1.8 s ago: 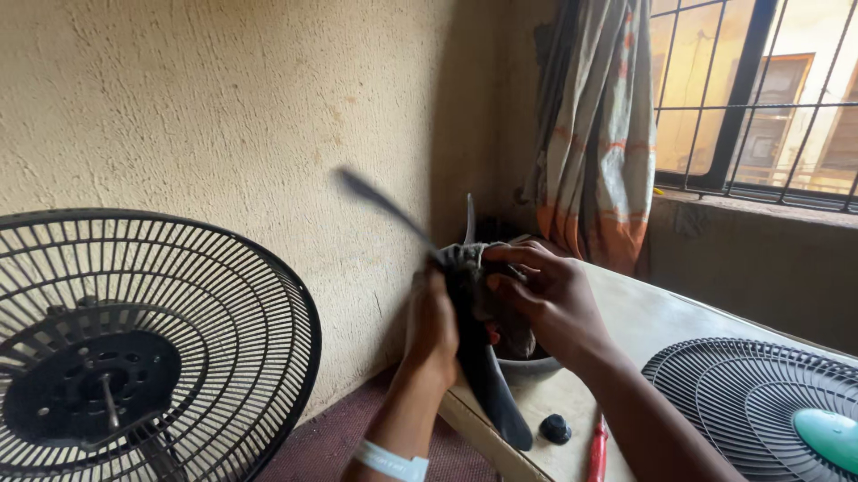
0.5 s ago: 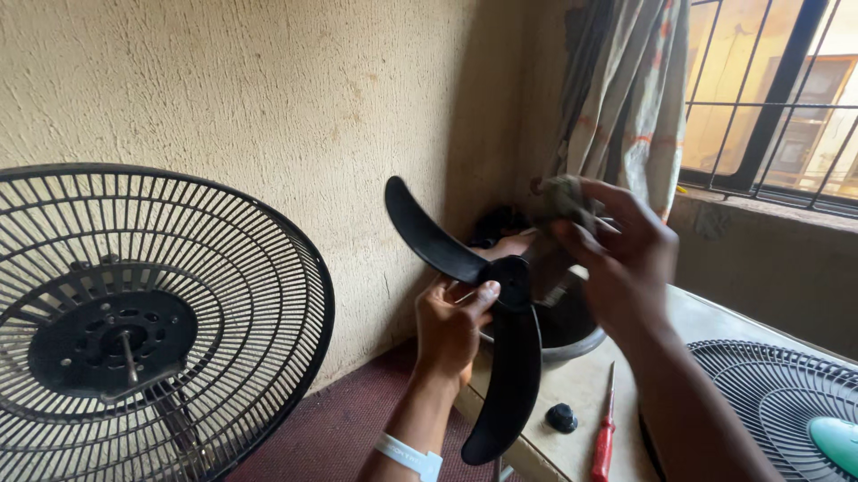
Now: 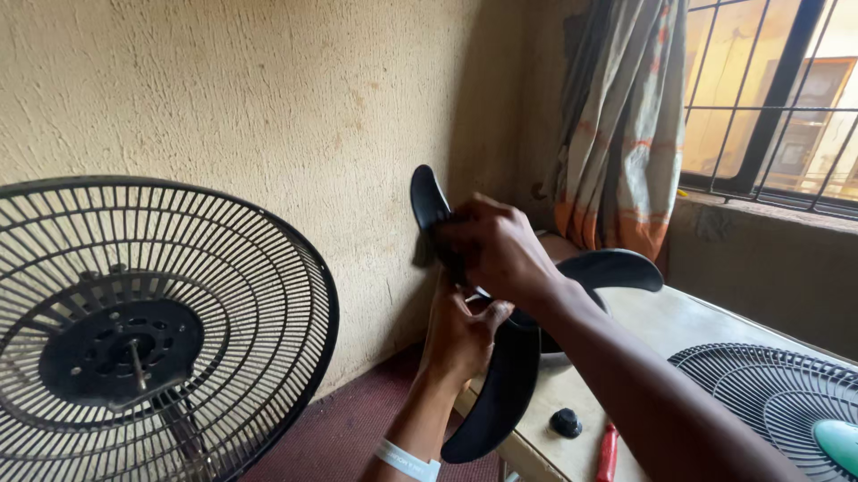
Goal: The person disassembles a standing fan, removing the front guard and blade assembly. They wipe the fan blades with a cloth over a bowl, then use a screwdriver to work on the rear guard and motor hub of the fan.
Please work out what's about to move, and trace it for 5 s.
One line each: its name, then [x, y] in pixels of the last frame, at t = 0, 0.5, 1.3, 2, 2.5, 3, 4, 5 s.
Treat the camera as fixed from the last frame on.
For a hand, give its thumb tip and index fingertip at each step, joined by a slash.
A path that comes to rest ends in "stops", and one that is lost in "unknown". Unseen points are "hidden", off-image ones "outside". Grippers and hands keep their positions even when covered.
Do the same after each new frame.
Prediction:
black three-blade fan propeller: [516, 308] [465, 304] [483, 285] [483, 294] [486, 294] [495, 286] [486, 278] [470, 296]
grey cleaning cloth: [449, 248] [436, 278] [478, 266] [499, 274] [508, 273] [511, 270] [515, 299] [561, 212]
left hand: [510, 306]/[492, 263] [477, 311]/[455, 262] [463, 288]/[441, 261] [440, 275]/[441, 270] [470, 288]/[474, 283] [457, 278]/[455, 262] [437, 269]/[429, 256] [426, 284]/[425, 285]
right hand: [460, 251]/[434, 230] [460, 298]/[454, 290] [489, 286]/[475, 257] [515, 298]/[508, 267] [514, 284]/[506, 261] [530, 299]/[529, 260] [527, 286]/[518, 280] [568, 217]/[568, 196]

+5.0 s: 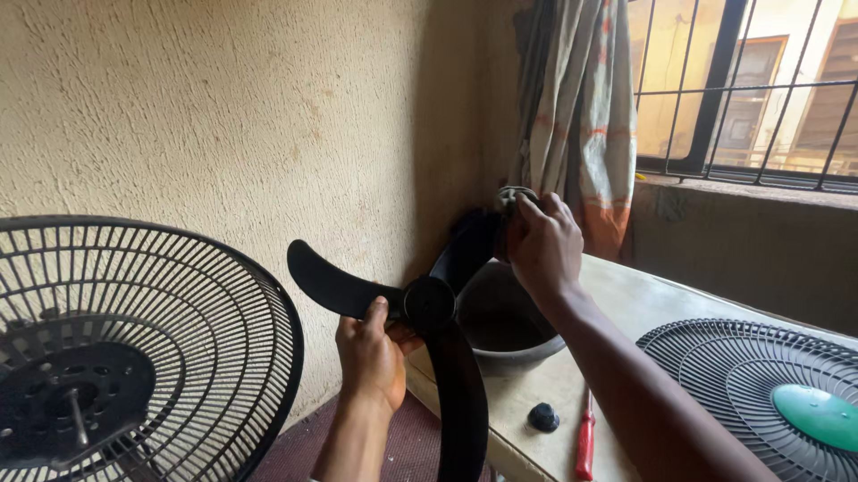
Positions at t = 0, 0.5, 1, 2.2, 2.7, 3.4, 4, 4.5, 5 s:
black three-blade fan propeller: [428, 304] [438, 259] [412, 235] [762, 355] [771, 373] [755, 379] stops
grey cleaning cloth: [509, 210] [446, 310] [512, 334] outside outside [605, 299] [486, 300] hidden hidden
left hand: [380, 297]/[381, 297] [390, 255]/[386, 254] [371, 251]/[351, 251] [708, 372]/[704, 351] [703, 387]/[692, 372] [578, 303]/[569, 285] [484, 312]/[481, 302] [458, 309]/[460, 287] [323, 355]/[323, 312]
right hand: [517, 215]/[515, 194] [461, 348]/[444, 319] [519, 336]/[513, 320] outside outside [603, 270]/[600, 255] [482, 301]/[483, 277] [457, 290]/[455, 275] [318, 323]/[309, 307]

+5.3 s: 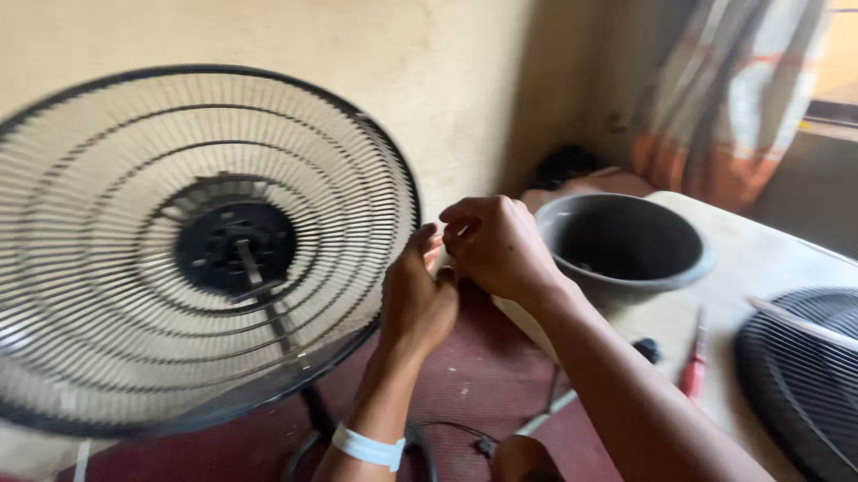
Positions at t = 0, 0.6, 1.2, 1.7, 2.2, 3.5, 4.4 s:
red-handled screwdriver: [694, 364] [694, 364] [694, 364] [727, 336] [688, 252] [285, 250] [252, 242]
left hand: [443, 271]/[434, 221] [695, 315]/[705, 280] [701, 364]/[701, 359] [727, 360]/[713, 346] [647, 275]/[657, 243] [229, 239]/[216, 234] [236, 232]/[249, 239]
right hand: [450, 237]/[447, 217] [720, 294]/[724, 280] [704, 358]/[717, 370] [706, 333]/[733, 353] [674, 256]/[687, 271] [311, 280]/[308, 268] [264, 266]/[267, 255]

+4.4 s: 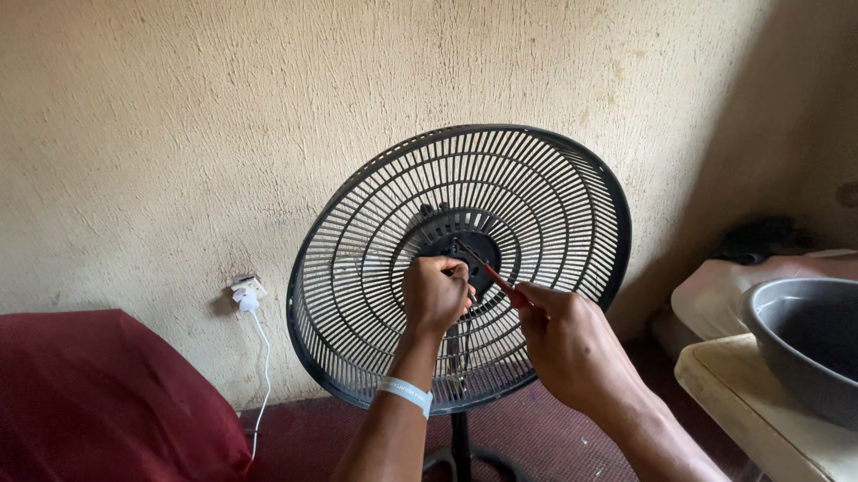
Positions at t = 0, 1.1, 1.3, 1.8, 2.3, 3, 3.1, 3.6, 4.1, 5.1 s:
red-handled screwdriver: [496, 278] [496, 290] [502, 286] [525, 295] [512, 287] [528, 288] [534, 295] [534, 301] [533, 299] [543, 292]
left hand: [464, 264]/[471, 272] [465, 268]/[468, 272] [456, 270]/[467, 268] [474, 275]/[485, 268] [485, 281]/[498, 287] [485, 286]/[502, 293] [487, 287]/[504, 295] [493, 291]/[508, 301] [489, 293]/[505, 299] [493, 293]/[515, 302]
right hand: [518, 306]/[513, 295] [510, 306]/[514, 309] [515, 297]/[509, 289] [550, 290]/[528, 306] [535, 305]/[523, 309] [552, 287]/[529, 293] [562, 290]/[541, 306] [550, 307]/[528, 316] [549, 316]/[532, 310] [559, 313]/[547, 313]

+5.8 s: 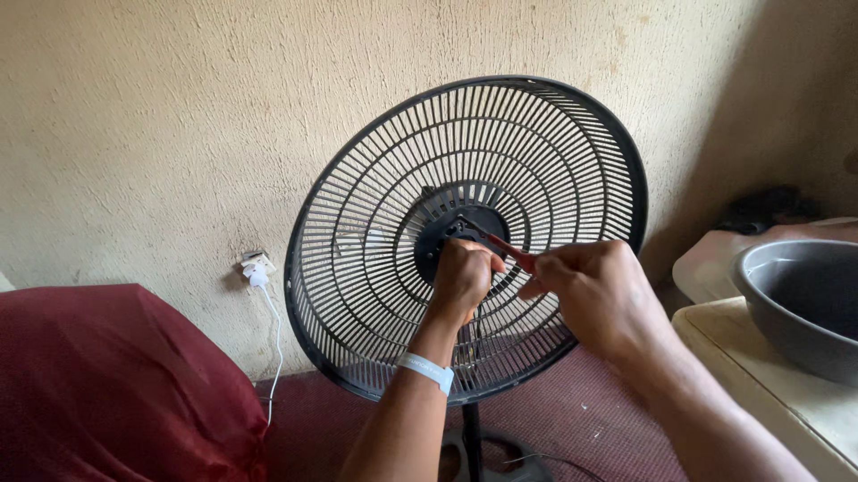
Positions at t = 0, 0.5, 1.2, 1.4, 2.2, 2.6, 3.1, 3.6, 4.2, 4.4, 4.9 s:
left hand: [482, 260]/[503, 268] [487, 262]/[504, 271] [484, 245]/[495, 251] [467, 226]/[470, 240] [462, 218]/[469, 237] [460, 216]/[464, 226] [458, 218]/[458, 231] [461, 215]/[458, 228] [462, 216]/[465, 226] [462, 217]/[466, 223] [462, 215]/[461, 229]
right hand: [543, 262]/[521, 266] [537, 269]/[553, 287] [542, 275]/[551, 256] [547, 273]/[549, 270] [533, 280]/[549, 287] [530, 274]/[533, 267] [518, 276]/[533, 255] [530, 281]/[531, 268] [527, 281]/[536, 253] [527, 282]/[530, 277] [532, 288]/[525, 260]

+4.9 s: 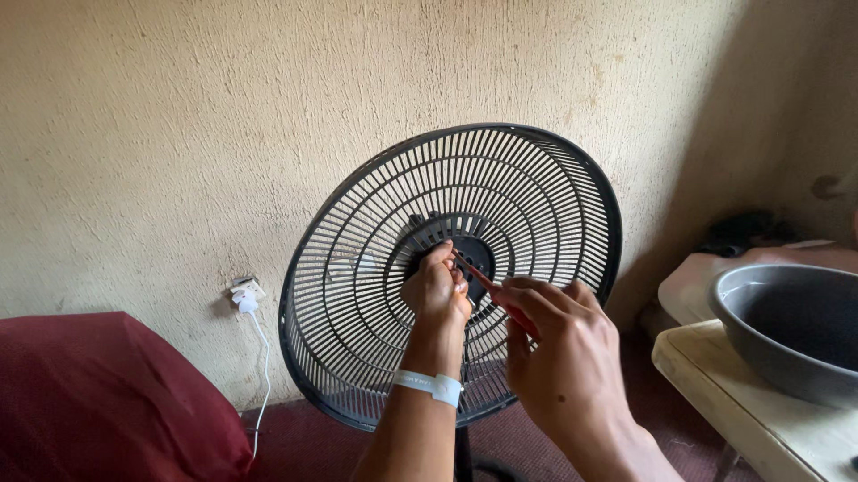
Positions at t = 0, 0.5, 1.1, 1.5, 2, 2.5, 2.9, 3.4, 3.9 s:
red-handled screwdriver: [495, 291] [500, 293] [499, 288] [507, 293] [497, 297] [508, 289] [537, 294] [620, 269] [775, 302]
small metal screw: [454, 250] [454, 251] [454, 252] [456, 251] [455, 254] [454, 252] [458, 256] [529, 251] [704, 303]
left hand: [446, 244]/[446, 258] [444, 243]/[446, 256] [447, 246]/[452, 252] [448, 242]/[449, 253] [446, 245]/[451, 255] [445, 246]/[454, 251] [453, 250]/[455, 256] [539, 249]/[541, 256] [708, 303]/[707, 309]
right hand: [507, 316]/[500, 289] [513, 316]/[511, 298] [508, 312]/[512, 288] [519, 321]/[512, 287] [511, 319]/[514, 294] [522, 310]/[513, 287] [561, 314]/[550, 285] [649, 291]/[646, 272] [813, 349]/[791, 325]

